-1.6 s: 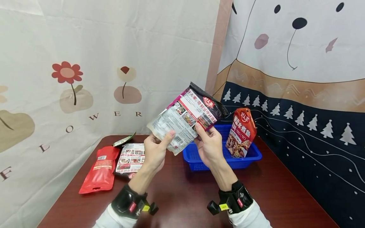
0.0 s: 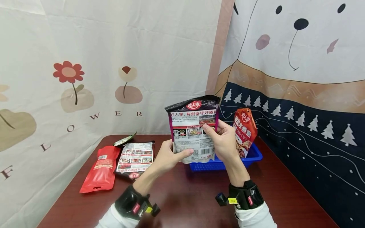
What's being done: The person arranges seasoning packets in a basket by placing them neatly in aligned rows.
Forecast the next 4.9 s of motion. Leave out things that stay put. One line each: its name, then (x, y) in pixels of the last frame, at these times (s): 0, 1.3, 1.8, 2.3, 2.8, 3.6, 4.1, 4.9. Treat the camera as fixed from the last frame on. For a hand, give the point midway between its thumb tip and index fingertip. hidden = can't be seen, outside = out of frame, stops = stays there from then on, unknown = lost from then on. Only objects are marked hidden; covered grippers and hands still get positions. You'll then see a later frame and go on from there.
purple and cream seasoning packet: (193, 129) (186, 123) (188, 124) (190, 125) (192, 124) (221, 120) (232, 118) (234, 119)
left hand: (194, 146) (178, 135) (179, 136) (186, 138) (194, 144) (200, 151) (205, 163) (201, 164)
right hand: (205, 123) (193, 125) (192, 125) (200, 122) (203, 120) (237, 111) (250, 109) (249, 109)

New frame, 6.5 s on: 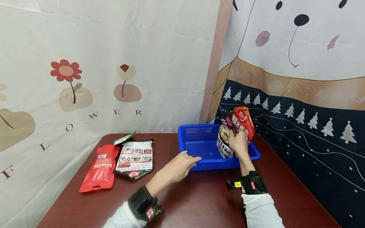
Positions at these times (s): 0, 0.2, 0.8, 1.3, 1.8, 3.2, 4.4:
left hand: (199, 163) (199, 164) (200, 164) (200, 164) (195, 153) (139, 135) (131, 146)
right hand: (234, 134) (234, 133) (231, 134) (234, 119) (225, 114) (152, 149) (149, 150)

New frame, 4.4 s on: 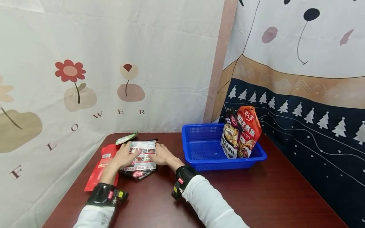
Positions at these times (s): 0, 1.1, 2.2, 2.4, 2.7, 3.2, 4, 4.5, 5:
black and dark red seasoning packet: (140, 158) (146, 164) (154, 151) (162, 147) (173, 144) (184, 141) (193, 150) (194, 155) (194, 155)
left hand: (135, 146) (138, 157) (143, 135) (150, 129) (161, 124) (172, 122) (182, 135) (188, 150) (187, 147)
right hand: (152, 150) (160, 151) (167, 134) (175, 128) (189, 123) (199, 121) (193, 132) (189, 139) (189, 138)

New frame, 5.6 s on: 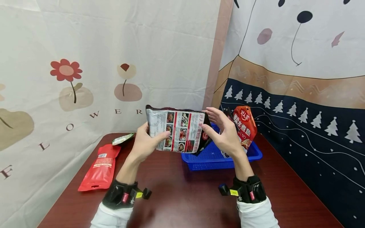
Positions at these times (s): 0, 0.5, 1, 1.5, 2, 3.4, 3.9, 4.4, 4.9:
black and dark red seasoning packet: (178, 130) (171, 115) (172, 115) (175, 116) (177, 116) (183, 141) (183, 141) (179, 137) (163, 126)
left hand: (168, 129) (162, 119) (162, 119) (166, 121) (168, 122) (180, 137) (180, 134) (173, 130) (155, 118)
right hand: (206, 118) (201, 116) (188, 122) (190, 123) (193, 121) (195, 138) (195, 138) (192, 137) (180, 138)

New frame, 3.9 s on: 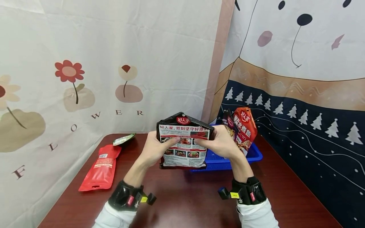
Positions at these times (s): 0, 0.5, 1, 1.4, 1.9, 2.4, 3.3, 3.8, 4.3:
black and dark red seasoning packet: (184, 142) (179, 138) (163, 127) (162, 126) (164, 126) (178, 114) (160, 121) (160, 120) (158, 118)
left hand: (180, 135) (174, 130) (156, 119) (154, 118) (154, 119) (152, 116) (161, 119) (158, 118) (152, 116)
right hand: (196, 139) (193, 138) (181, 138) (176, 140) (177, 138) (186, 128) (177, 133) (175, 135) (168, 140)

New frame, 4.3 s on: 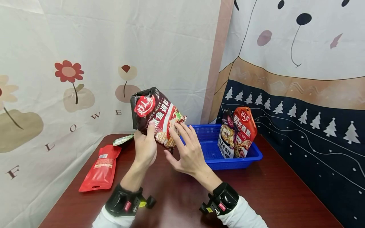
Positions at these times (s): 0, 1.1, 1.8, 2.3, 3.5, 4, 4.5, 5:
black and dark red seasoning packet: (159, 118) (179, 139) (182, 144) (182, 145) (191, 139) (208, 129) (219, 128) (219, 130)
left hand: (153, 116) (172, 127) (176, 131) (177, 132) (178, 131) (179, 128) (196, 144) (201, 159)
right hand: (169, 140) (197, 122) (194, 132) (194, 133) (204, 129) (221, 120) (232, 115) (230, 120)

